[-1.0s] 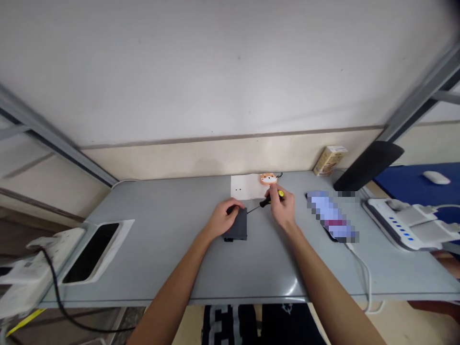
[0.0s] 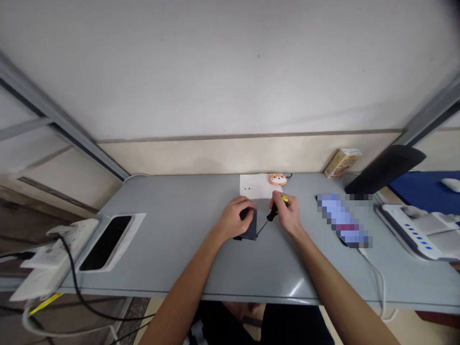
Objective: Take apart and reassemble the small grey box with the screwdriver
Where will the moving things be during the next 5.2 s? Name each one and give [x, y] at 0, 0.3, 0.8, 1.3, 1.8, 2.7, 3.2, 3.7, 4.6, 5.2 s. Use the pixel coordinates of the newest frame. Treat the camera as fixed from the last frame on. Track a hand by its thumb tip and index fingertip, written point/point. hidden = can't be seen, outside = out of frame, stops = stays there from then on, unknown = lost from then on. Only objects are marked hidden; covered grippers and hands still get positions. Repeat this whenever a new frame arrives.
black and yellow screwdriver: [272, 215] [281, 207] [288, 201] [290, 200] [289, 199] [272, 193] [269, 193] [278, 191] [291, 205] [276, 210]
grey box lid with red lettering: [248, 225] [250, 225] [249, 226] [244, 222] [244, 222] [244, 222] [244, 222] [244, 222] [252, 214] [260, 212]
left hand: [252, 210]/[258, 212] [260, 219]/[264, 218] [261, 218]/[263, 220] [250, 190]/[249, 191] [243, 188]/[243, 189] [233, 196]/[247, 192] [231, 197]/[250, 191] [235, 194]/[248, 187] [247, 227]/[249, 203] [260, 231]/[260, 203]
right hand: [274, 190]/[272, 208] [288, 184]/[282, 202] [301, 180]/[291, 196] [303, 180]/[292, 194] [302, 180]/[292, 193] [282, 183]/[275, 191] [277, 184]/[271, 191] [293, 180]/[282, 188] [296, 185]/[291, 204] [280, 196]/[273, 211]

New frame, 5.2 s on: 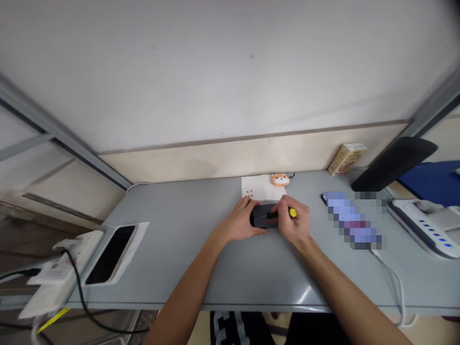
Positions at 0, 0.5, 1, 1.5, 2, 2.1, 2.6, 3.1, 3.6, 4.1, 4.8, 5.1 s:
black and yellow screwdriver: [280, 215] [301, 206] [290, 208] [274, 208] [273, 209] [273, 208] [270, 210] [269, 209] [258, 191] [262, 192] stops
grey box lid with red lettering: [264, 217] [287, 213] [287, 214] [303, 211] stops
left hand: [266, 236]/[263, 207] [262, 235]/[265, 204] [265, 230]/[266, 203] [249, 208]/[252, 213] stops
right hand: [283, 200]/[278, 215] [309, 187]/[298, 204] [293, 191]/[288, 207] [276, 196]/[274, 207] [276, 197]/[274, 207] [277, 196]/[274, 207] [276, 197]/[273, 209] [271, 195]/[270, 205] [265, 172]/[258, 177] [272, 172]/[266, 180] [274, 175]/[267, 180] [271, 176]/[270, 181]

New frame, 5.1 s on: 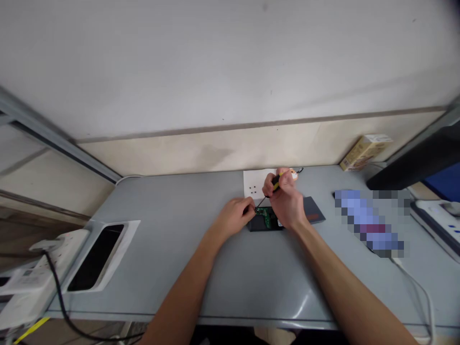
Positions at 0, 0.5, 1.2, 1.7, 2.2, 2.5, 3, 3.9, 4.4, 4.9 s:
right hand: [282, 172]/[280, 177] [279, 174]/[271, 183] [284, 173]/[276, 183] [286, 172]/[276, 183] [284, 171]/[276, 183] [284, 172]/[273, 184] [285, 171]/[275, 184] stops

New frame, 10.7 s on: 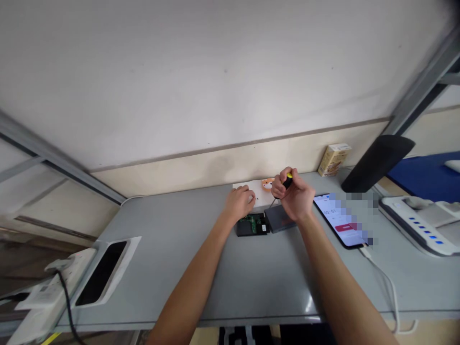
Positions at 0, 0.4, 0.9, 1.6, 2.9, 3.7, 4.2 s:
black and yellow screwdriver: [283, 188] [283, 188] [279, 191] [272, 196] [287, 203] [273, 204] [274, 203]
green circuit board: [255, 223] [257, 224] [250, 218] [257, 257] [257, 257] [265, 256] [265, 252]
left hand: [254, 197]/[255, 199] [264, 238]/[263, 211] [258, 233]/[246, 202] [264, 235]/[261, 222] [236, 218]/[240, 219] [279, 269]/[274, 248] [239, 215]/[243, 215]
right hand: [294, 167]/[287, 181] [288, 169]/[284, 185] [280, 173]/[279, 188] [272, 177]/[273, 192] [282, 214]/[277, 201] [268, 213]/[269, 208] [269, 213]/[269, 207]

